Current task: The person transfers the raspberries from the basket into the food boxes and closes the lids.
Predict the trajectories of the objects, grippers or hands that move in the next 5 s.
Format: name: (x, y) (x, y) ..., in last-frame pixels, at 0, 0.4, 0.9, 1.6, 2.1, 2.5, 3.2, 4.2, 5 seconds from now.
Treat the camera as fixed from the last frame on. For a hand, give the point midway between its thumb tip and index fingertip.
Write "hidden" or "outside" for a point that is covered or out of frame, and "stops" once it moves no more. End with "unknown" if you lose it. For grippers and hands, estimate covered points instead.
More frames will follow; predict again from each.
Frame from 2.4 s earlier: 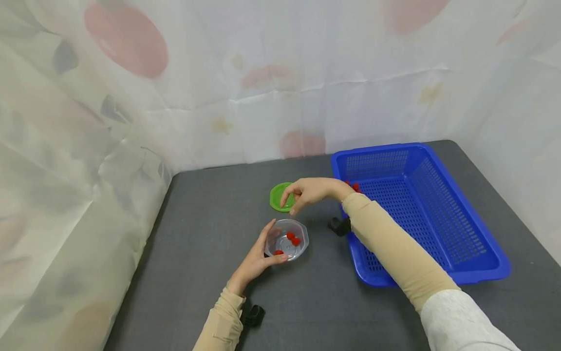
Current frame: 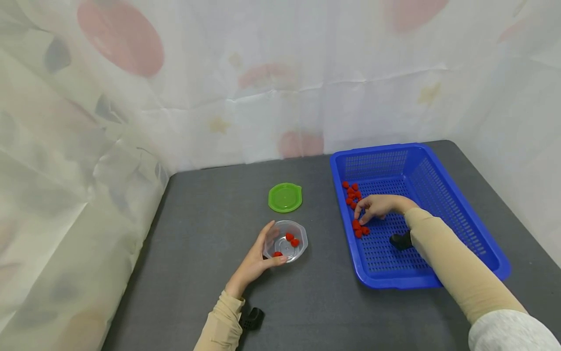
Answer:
red raspberry: (356, 222) (356, 222) (357, 223) (358, 219) (359, 215) (360, 211) (357, 198) (319, 199) (289, 211)
right hand: (353, 222) (354, 223) (355, 223) (354, 219) (355, 215) (356, 211) (352, 199) (314, 199) (283, 211)

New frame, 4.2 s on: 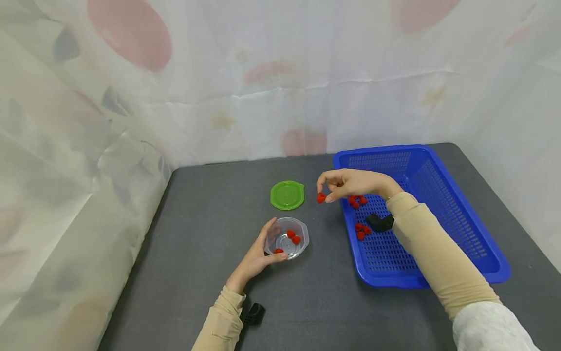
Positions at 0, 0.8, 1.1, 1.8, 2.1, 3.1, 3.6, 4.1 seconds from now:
red raspberry: (322, 197) (291, 208) (283, 215) (285, 228) (283, 230) (280, 235) stops
right hand: (317, 197) (286, 208) (279, 215) (279, 229) (277, 230) (278, 229) (277, 224) (287, 207)

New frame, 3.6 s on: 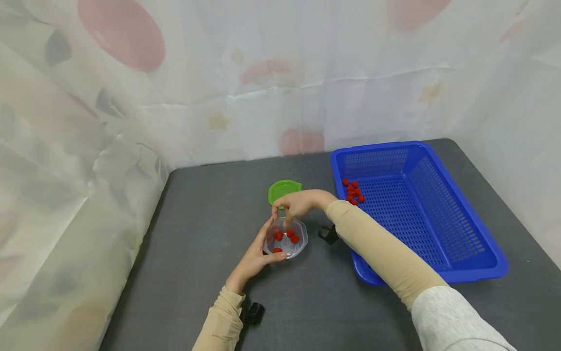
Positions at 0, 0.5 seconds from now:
right hand: (274, 224) (284, 207)

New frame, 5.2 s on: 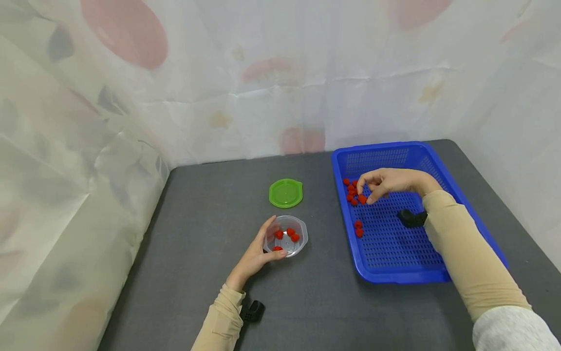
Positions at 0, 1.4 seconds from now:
red raspberry: (362, 199) (318, 195)
right hand: (359, 199) (313, 194)

